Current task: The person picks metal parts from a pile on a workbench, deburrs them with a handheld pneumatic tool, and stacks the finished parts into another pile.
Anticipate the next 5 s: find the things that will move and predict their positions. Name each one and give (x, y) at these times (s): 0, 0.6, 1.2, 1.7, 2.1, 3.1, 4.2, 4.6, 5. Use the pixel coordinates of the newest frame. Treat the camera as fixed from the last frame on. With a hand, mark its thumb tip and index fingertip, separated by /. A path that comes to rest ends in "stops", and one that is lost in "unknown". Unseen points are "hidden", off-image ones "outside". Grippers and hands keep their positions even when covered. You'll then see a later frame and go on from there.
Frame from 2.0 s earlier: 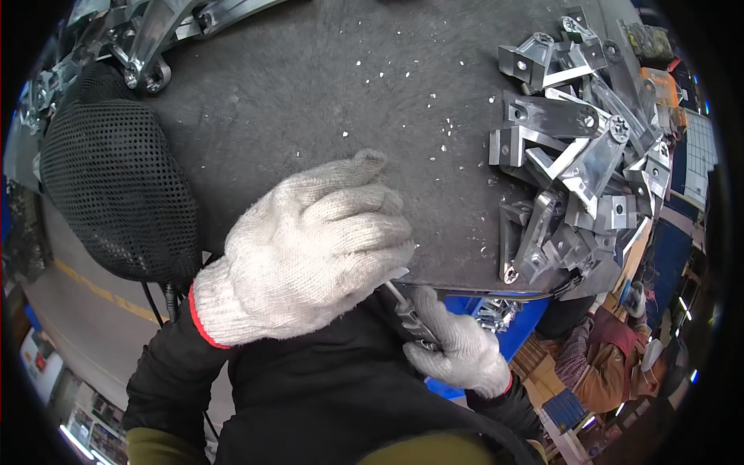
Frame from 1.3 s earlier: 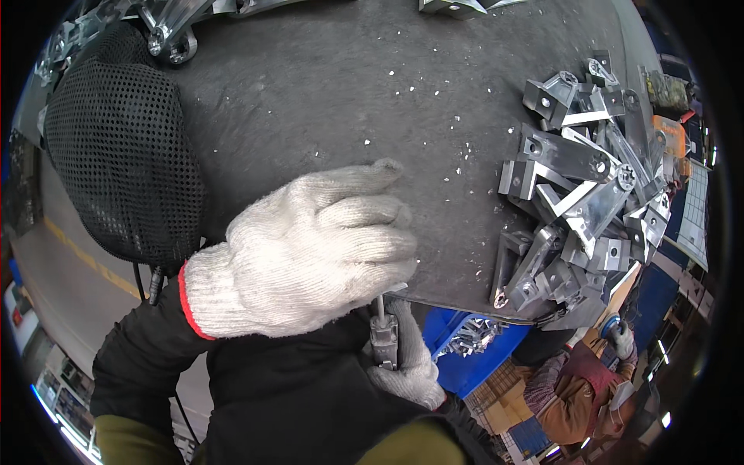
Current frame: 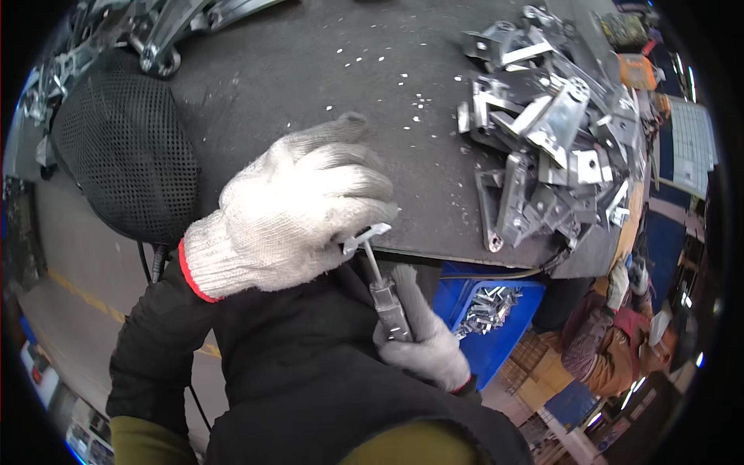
handheld pneumatic deburring tool: (391, 312) (417, 302) (399, 297) (376, 299) (365, 281) (405, 239) (410, 301) (408, 295) (396, 303)
silver metal bracket: (363, 236) (264, 224) (247, 185) (253, 203) (255, 168) (569, 119) hidden hidden hidden
silver metal bracket: hidden hidden hidden hidden hidden outside (366, 240) (377, 249) (391, 241)
left hand: (345, 244)/(392, 215) (346, 306)/(372, 218) (273, 207)/(276, 164) (271, 225)/(281, 197) (266, 195)/(287, 166) outside (349, 259)/(381, 218) (361, 255)/(387, 227) (359, 257)/(390, 222)
right hand: (379, 356)/(393, 272) (392, 341)/(420, 265) (386, 350)/(394, 270) (368, 359)/(371, 252) (346, 338)/(361, 248) (390, 285)/(403, 215) (390, 335)/(393, 285) (403, 316)/(380, 293) (397, 316)/(379, 282)

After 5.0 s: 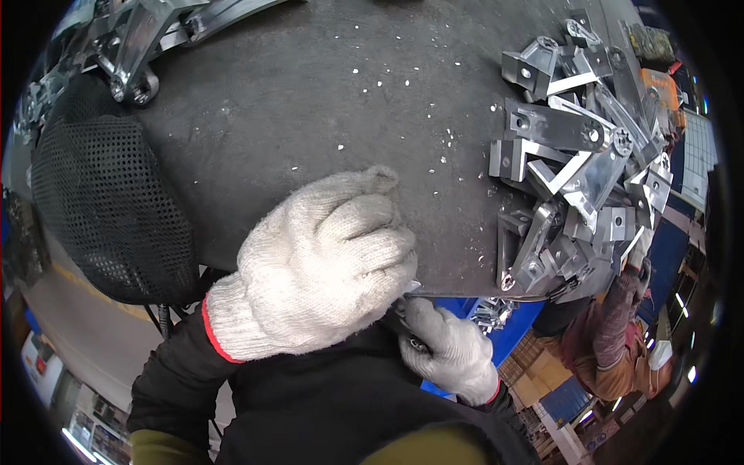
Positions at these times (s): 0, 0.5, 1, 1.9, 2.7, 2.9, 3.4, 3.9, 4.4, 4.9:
handheld pneumatic deburring tool: (405, 328) (405, 331) (415, 333) (436, 328) (411, 322) (399, 317) (387, 336) (383, 324) (446, 277) (440, 272)
silver metal bracket: (409, 286) (408, 285) (409, 283) (359, 259) (312, 199) (318, 206) (311, 220) (319, 218) (674, 204) (655, 201)
left hand: (374, 297)/(410, 267) (381, 284)/(416, 256) (373, 289)/(412, 254) (343, 296)/(421, 242) (306, 234)/(319, 206) (314, 237)/(314, 221) (304, 240)/(320, 226) (307, 237)/(319, 232) (668, 218)/(679, 192) outside
right hand: (405, 339)/(389, 307) (382, 368)/(401, 291) (402, 362)/(413, 293) (407, 372)/(430, 305) (386, 367)/(409, 298) (379, 370)/(399, 293) (380, 379)/(388, 276) (367, 364)/(401, 266) (416, 321)/(476, 253) (421, 311)/(443, 253)

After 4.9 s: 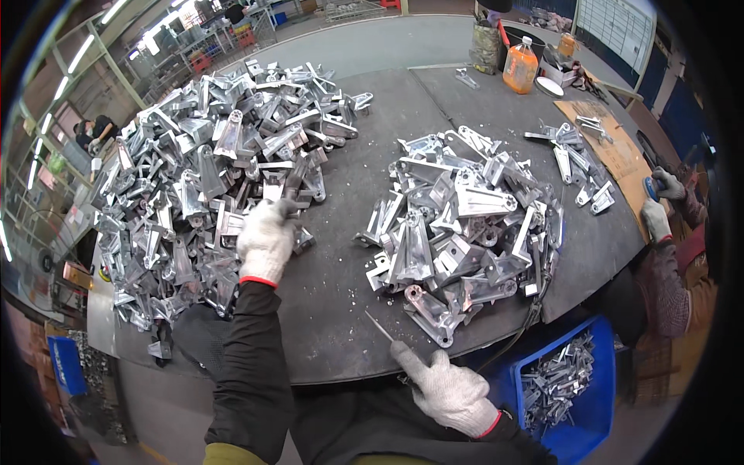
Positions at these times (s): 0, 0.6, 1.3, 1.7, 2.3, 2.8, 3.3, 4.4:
handheld pneumatic deburring tool: (407, 360) (420, 393) (433, 406) (426, 404) (418, 406) (427, 420) (428, 417) (436, 400)
silver metal bracket: (295, 186) (337, 362) (361, 377) (368, 383) (364, 379) hidden hidden (333, 365)
left hand: (297, 223)/(291, 207) (349, 391)/(329, 349) (361, 390)/(368, 358) (362, 390)/(371, 361) (356, 386)/(365, 360) (358, 382)/(367, 357) (363, 369)/(369, 355) (347, 403)/(346, 349)
right hand: (414, 391)/(396, 347) (426, 415)/(407, 374) (432, 426)/(411, 407) (422, 428)/(403, 416) (426, 433)/(400, 399) (421, 447)/(415, 393) (422, 439)/(416, 398) (426, 431)/(432, 380)

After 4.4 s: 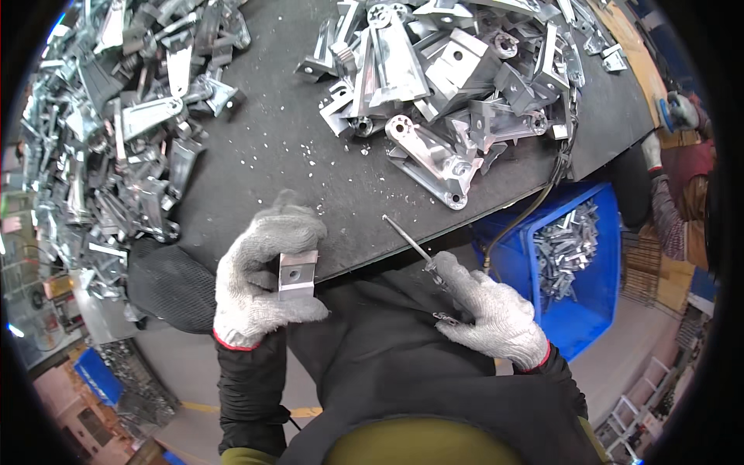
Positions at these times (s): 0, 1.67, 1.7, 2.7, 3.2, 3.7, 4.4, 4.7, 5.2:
handheld pneumatic deburring tool: (448, 285) (371, 294) (369, 294) (436, 266) (437, 258) (439, 259) (414, 298) (424, 301) (411, 305)
silver metal bracket: (298, 271) (296, 250) (296, 248) (276, 232) outside hidden hidden hidden hidden
silver metal bracket: (220, 95) (220, 95) (220, 95) (220, 95) (220, 95) (220, 117) (327, 262) (338, 269) (342, 273)
left hand: (333, 323)/(310, 241) (290, 267)/(283, 251) (289, 267)/(283, 251) (280, 220)/(281, 221) outside (242, 129)/(238, 112) (344, 301)/(339, 232) (346, 307)/(347, 236) (341, 294)/(354, 240)
right hand: (442, 327)/(438, 256) (389, 332)/(361, 249) (388, 332)/(360, 247) (441, 307)/(430, 234) (442, 310)/(437, 228) (444, 303)/(433, 235) (419, 331)/(395, 275) (429, 343)/(411, 284) (413, 346)/(397, 268)

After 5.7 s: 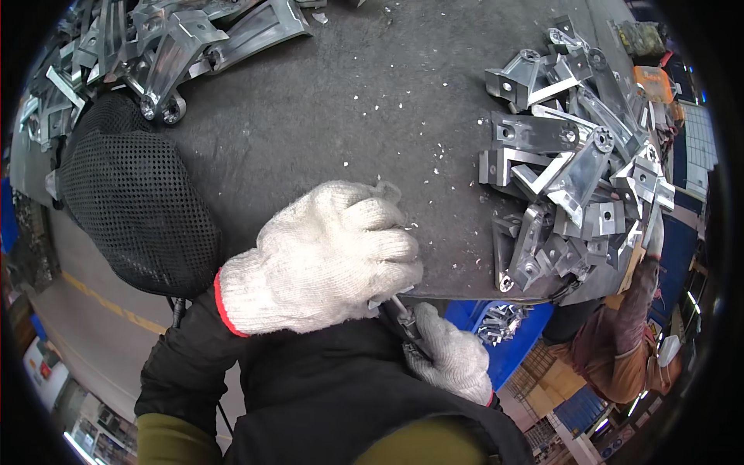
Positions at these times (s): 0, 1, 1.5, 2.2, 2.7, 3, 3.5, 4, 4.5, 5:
handheld pneumatic deburring tool: (412, 331) (426, 312) (428, 304) (439, 313) (431, 320) (426, 329) (443, 334) (420, 335) (430, 342) (431, 350)
silver metal bracket: (388, 296) (496, 175) hidden hidden hidden hidden hidden hidden hidden hidden
silver metal bracket: hidden hidden hidden (432, 143) (370, 258) (394, 278) (416, 287) (406, 285) (401, 283) (351, 222)
left hand: (365, 305)/(407, 271) (459, 262)/(501, 238) (628, 78)/(655, 77) (417, 77)/(408, 38) (321, 286)/(339, 271) (388, 332)/(405, 246) (388, 300)/(400, 269) (384, 300)/(396, 270) (375, 291)/(389, 269) (365, 302)/(391, 271)
right hand: (403, 357)/(414, 304) (407, 333)/(434, 275) (408, 332)/(445, 269) (422, 341)/(436, 296) (411, 346)/(425, 302) (409, 355)/(415, 314) (429, 358)/(427, 328) (414, 363)/(407, 318) (423, 368)/(413, 327) (406, 378)/(430, 335)

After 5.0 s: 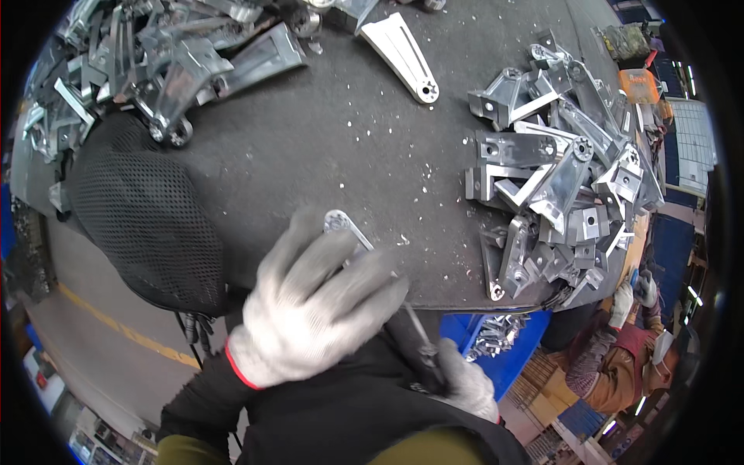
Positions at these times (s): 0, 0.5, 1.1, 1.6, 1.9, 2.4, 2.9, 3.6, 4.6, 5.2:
handheld pneumatic deburring tool: (430, 363) (437, 337) (413, 336) (414, 332) (394, 307) (411, 327) (439, 287) (455, 293) (446, 292) (446, 289)
silver metal bracket: (352, 241) (405, 276) (344, 250) (342, 245) (345, 239) (348, 237) (659, 176) hidden hidden hidden
silver metal bracket: (400, 56) (400, 56) (400, 56) (400, 56) (400, 56) (400, 56) (400, 56) (423, 61) (409, 251) (398, 251)
left hand: (365, 316)/(391, 286) (387, 326)/(412, 306) (314, 281)/(339, 229) (304, 267)/(344, 227) (301, 260)/(343, 223) (312, 258)/(347, 217) (629, 181)/(661, 158) (380, 49)/(423, 22) (379, 279)/(395, 230) (407, 272)/(396, 209)
right hand: (406, 390)/(428, 348) (416, 363)/(440, 313) (396, 369)/(413, 311) (401, 375)/(421, 267) (407, 353)/(403, 283) (411, 363)/(423, 301) (420, 336)/(452, 265) (430, 330)/(465, 265) (425, 324)/(459, 262) (427, 324)/(455, 267)

